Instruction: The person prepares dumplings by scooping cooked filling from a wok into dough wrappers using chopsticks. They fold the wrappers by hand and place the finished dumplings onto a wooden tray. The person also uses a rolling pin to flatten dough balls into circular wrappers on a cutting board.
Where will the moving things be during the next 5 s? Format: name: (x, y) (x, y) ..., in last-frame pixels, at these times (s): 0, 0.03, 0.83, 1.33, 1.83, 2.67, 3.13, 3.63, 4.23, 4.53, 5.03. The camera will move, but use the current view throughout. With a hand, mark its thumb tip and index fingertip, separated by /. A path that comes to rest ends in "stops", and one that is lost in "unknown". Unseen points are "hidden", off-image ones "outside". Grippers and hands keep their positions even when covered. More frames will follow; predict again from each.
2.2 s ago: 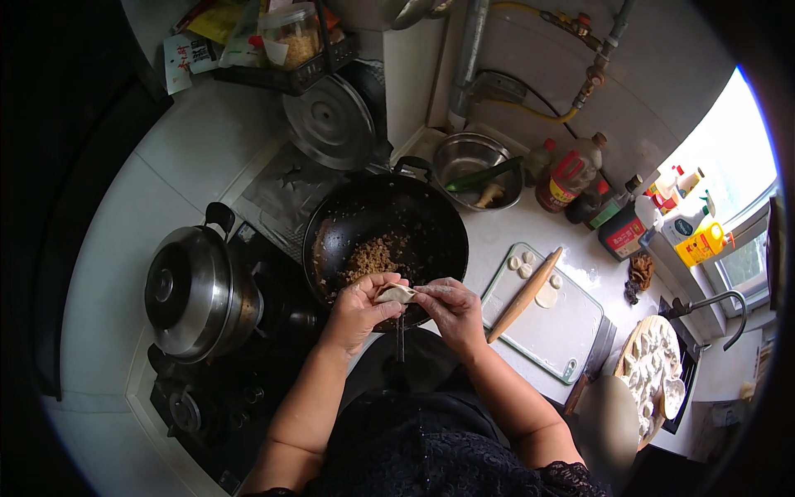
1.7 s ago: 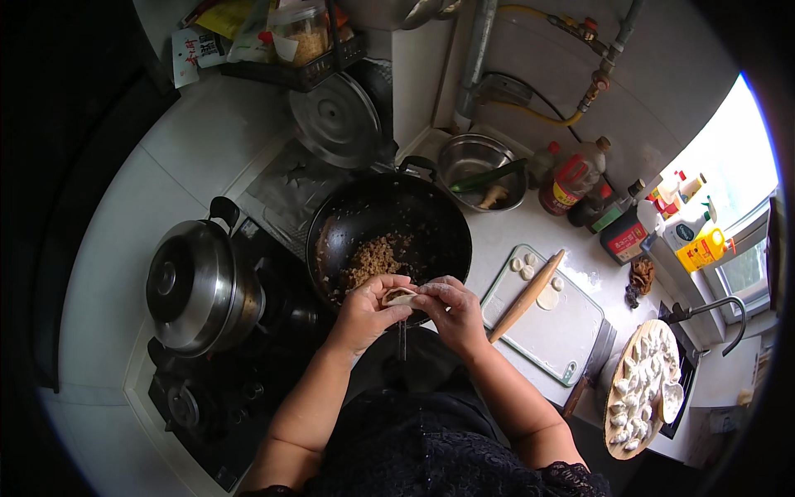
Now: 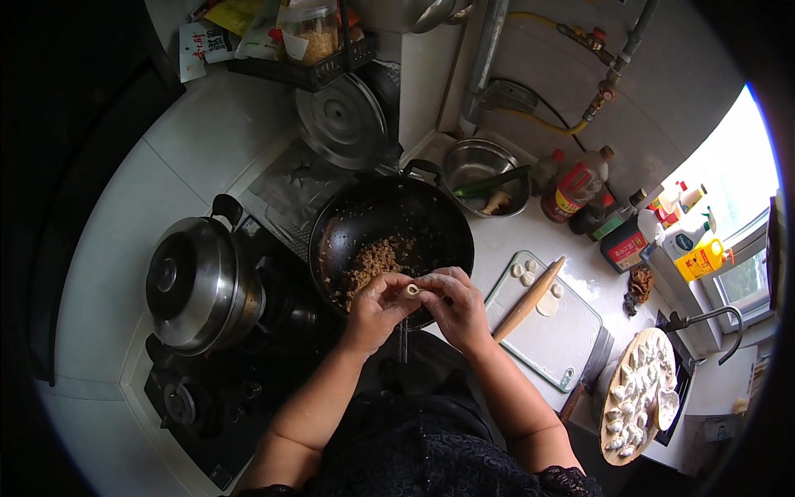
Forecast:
pleated dumpling: (410, 292) (410, 292) (461, 311) (562, 352) (614, 393) (636, 399) (641, 404) (645, 351) (626, 346) (637, 359) (635, 364)
left hand: (417, 300)/(412, 284) (418, 300)/(412, 283) (462, 318)/(465, 304) (563, 355)/(565, 341) (618, 379)/(618, 382) (639, 390)/(638, 387) (644, 399)/(642, 395) (647, 348)/(645, 343) (631, 346)/(627, 340) (639, 362)/(637, 353) (638, 365)/(637, 359)
right hand: (425, 292)/(425, 284) (424, 292)/(425, 285) (479, 312)/(483, 304) (578, 350)/(576, 341) (624, 390)/(623, 389) (644, 403)/(641, 402) (646, 408)/(643, 408) (648, 410)/(647, 406) (650, 355)/(651, 357) (645, 366)/(652, 363) (651, 363)/(655, 361)

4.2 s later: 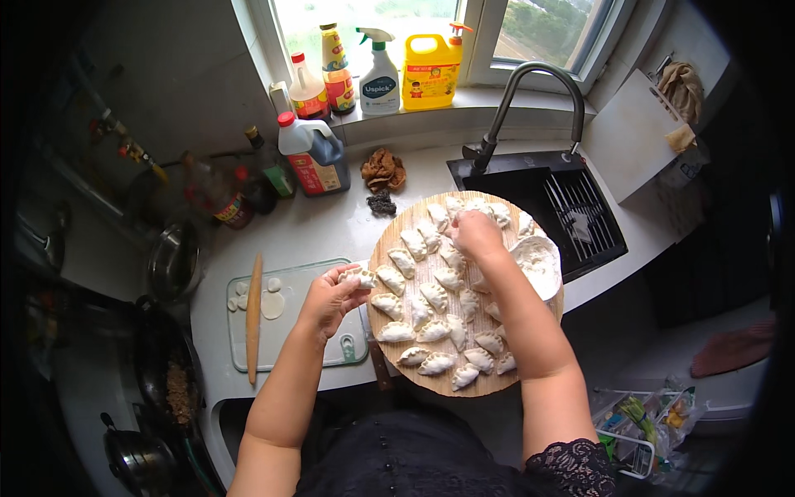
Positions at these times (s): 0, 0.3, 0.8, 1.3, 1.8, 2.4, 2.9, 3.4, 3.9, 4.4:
pleated dumpling: (356, 278) (394, 272) (399, 278) (403, 278) (394, 276) (397, 275) (383, 278) (379, 289) (373, 293) (364, 321)
pleated dumpling: (448, 278) (448, 278) (448, 278) (448, 278) (438, 276) (424, 273) (425, 281) stops
left hand: (359, 275)/(360, 266) (394, 275)/(396, 262) (399, 279)/(402, 267) (401, 279)/(405, 267) (391, 278)/(394, 266) (393, 277)/(398, 264) (377, 280)/(381, 266) (378, 294)/(380, 278) (371, 296)/(372, 281) (362, 326)/(362, 309)
right hand: (444, 232)/(454, 228) (453, 246)/(466, 231) (461, 235)/(469, 225) (444, 255)/(457, 242) (440, 273)/(448, 261) (422, 288)/(437, 282) (417, 313)/(421, 296) (437, 331)/(435, 322) (407, 333)/(405, 323) (415, 358)/(416, 346)

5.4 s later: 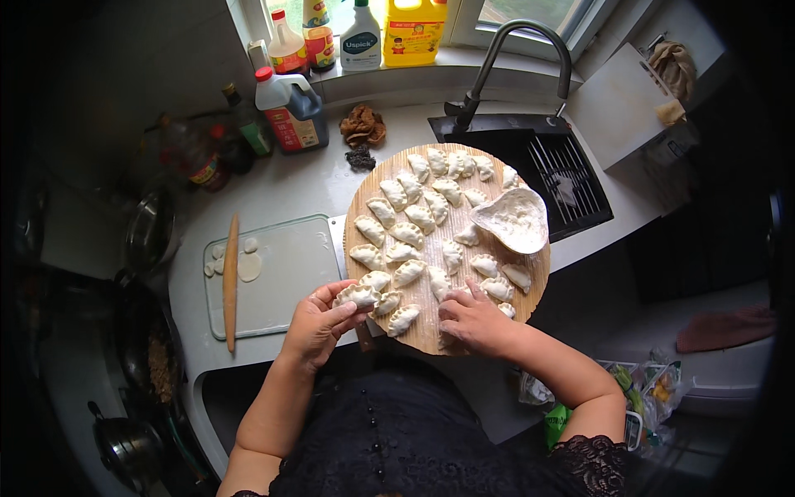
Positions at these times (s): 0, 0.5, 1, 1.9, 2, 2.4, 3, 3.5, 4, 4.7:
pleated dumpling: (356, 297) (401, 300) (396, 281) (429, 251) (443, 251) (448, 257) stops
pleated dumpling: hidden hidden hidden (463, 315) (463, 315) (463, 315) (458, 313) hidden hidden (477, 329)
left hand: (353, 302)/(355, 284) (397, 307)/(396, 287) (387, 287)/(389, 271) (425, 257)/(423, 244) (441, 255)/(441, 243) (434, 276)/(428, 261) (445, 313)/(432, 291) (428, 336)/(415, 316) (469, 297)/(468, 287) (442, 340)/(431, 320)
right hand: (454, 333)/(442, 325) (436, 296)/(455, 280) (445, 288)/(441, 278) (468, 248)/(470, 242) (474, 250)/(476, 246) (481, 285)/(487, 277) (467, 324)/(467, 314) (496, 327)/(502, 306) (495, 331)/(496, 314) (493, 296)/(505, 282)

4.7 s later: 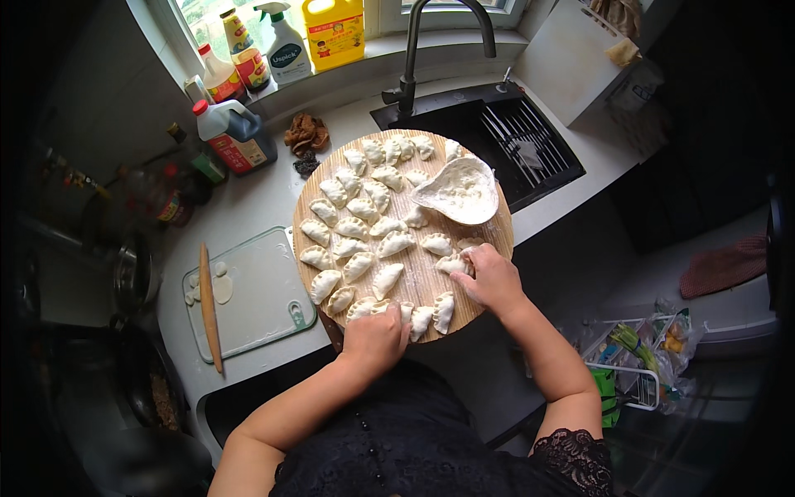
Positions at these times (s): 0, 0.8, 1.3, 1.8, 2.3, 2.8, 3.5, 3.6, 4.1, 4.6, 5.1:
round dough wrapper: (222, 288) (222, 288) (222, 288) (222, 288) (222, 288) (222, 288) (222, 288) (222, 288) (222, 288) (238, 284) (248, 309)
pleated dumpling: (471, 244) (471, 244) (471, 244) (471, 244) (471, 244) (474, 248) (487, 268) (479, 268) hidden hidden hidden
pleated dumpling: (421, 322) (423, 312) (405, 316) (405, 316) (405, 316) (405, 316) (405, 316) (405, 316) hidden hidden hidden
pleated dumpling: (443, 312) (443, 310) (425, 315) (425, 315) (425, 315) (425, 315) (425, 315) (425, 315) hidden hidden hidden
pleated dumpling: (436, 244) (436, 244) (436, 244) (434, 244) (404, 275) (411, 275) (411, 275) (411, 275) hidden hidden hidden
left hand: (408, 329)/(393, 310) (418, 336)/(411, 320) (398, 336)/(398, 308) (388, 343)/(390, 321) (392, 291)/(383, 275) (393, 291)/(381, 278) (370, 288)/(362, 276) (355, 298)/(345, 287) (240, 371)/(231, 366) (229, 403)/(224, 400) (234, 384)/(229, 381)
right hand: (455, 275)/(467, 258) (455, 316)/(450, 285) (434, 332)/(427, 296) (436, 265)/(444, 236) (420, 276)/(410, 268) (476, 257)/(483, 240) (496, 256)/(490, 252) (482, 251)/(480, 244) (257, 311)/(259, 305) (246, 280)/(255, 268) (252, 302)/(246, 291)

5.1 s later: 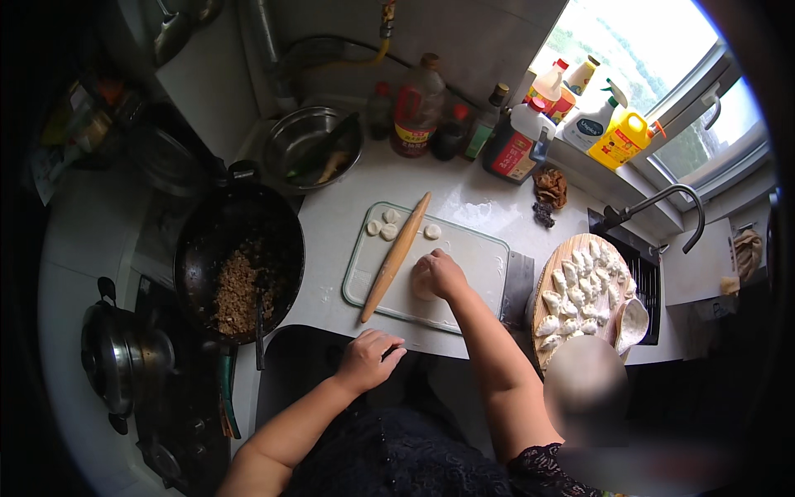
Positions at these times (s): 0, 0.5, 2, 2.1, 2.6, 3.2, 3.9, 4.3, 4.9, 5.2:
round dough wrapper: (422, 281) (388, 284) (211, 330) (212, 328) (238, 304) (236, 315) (219, 333) (207, 329) (217, 321) (219, 304)
pair of dark chopsticks: (258, 329) (258, 329) (258, 329) (258, 329) (260, 307) (274, 282) (272, 276) (271, 275) (260, 271) (226, 333)
left hand: (401, 350)/(398, 344) (344, 286)/(372, 280) (192, 317)/(205, 309) (193, 315)/(207, 308) (216, 289)/(232, 278) (214, 299)/(230, 291) (200, 324)/(210, 315) (187, 324)/(194, 313) (195, 316)/(205, 305) (200, 304)/(209, 287)
right hand: (426, 276)/(424, 263) (390, 279)/(394, 280) (278, 323)/(253, 316) (280, 331)/(253, 320) (258, 329)/(256, 317) (258, 288)/(268, 285) (262, 268)/(267, 270) (261, 269)/(266, 266) (255, 260)/(258, 265) (236, 341)/(228, 336)

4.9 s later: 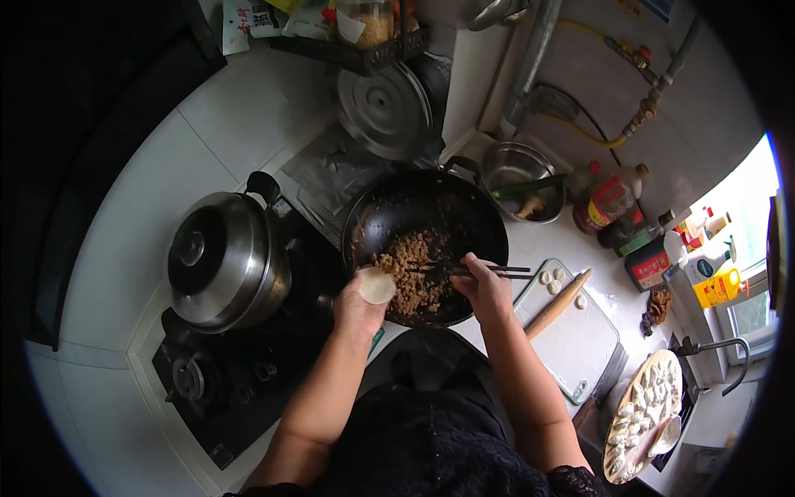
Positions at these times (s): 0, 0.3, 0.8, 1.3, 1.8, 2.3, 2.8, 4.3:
round dough wrapper: (376, 287) (395, 274) (406, 282) (391, 285) (479, 297) (599, 382) (639, 423) (631, 409)
pair of dark chopsticks: (467, 268) (437, 313) (477, 289) (478, 287) hidden hidden hidden hidden
left hand: (354, 270)/(369, 265) (369, 261)/(394, 253) (372, 260)/(405, 259) (363, 265)/(393, 262) (460, 258)/(495, 274) (601, 342)/(611, 368) (648, 406)/(646, 423) (636, 414)/(637, 407)
right hand: (469, 257)/(464, 262) (437, 323)/(442, 316) (498, 271)/(490, 279) (467, 280)/(467, 281) (476, 332)/(476, 313) (591, 401)/(603, 397) (640, 431)/(646, 428) (631, 423)/(629, 416)

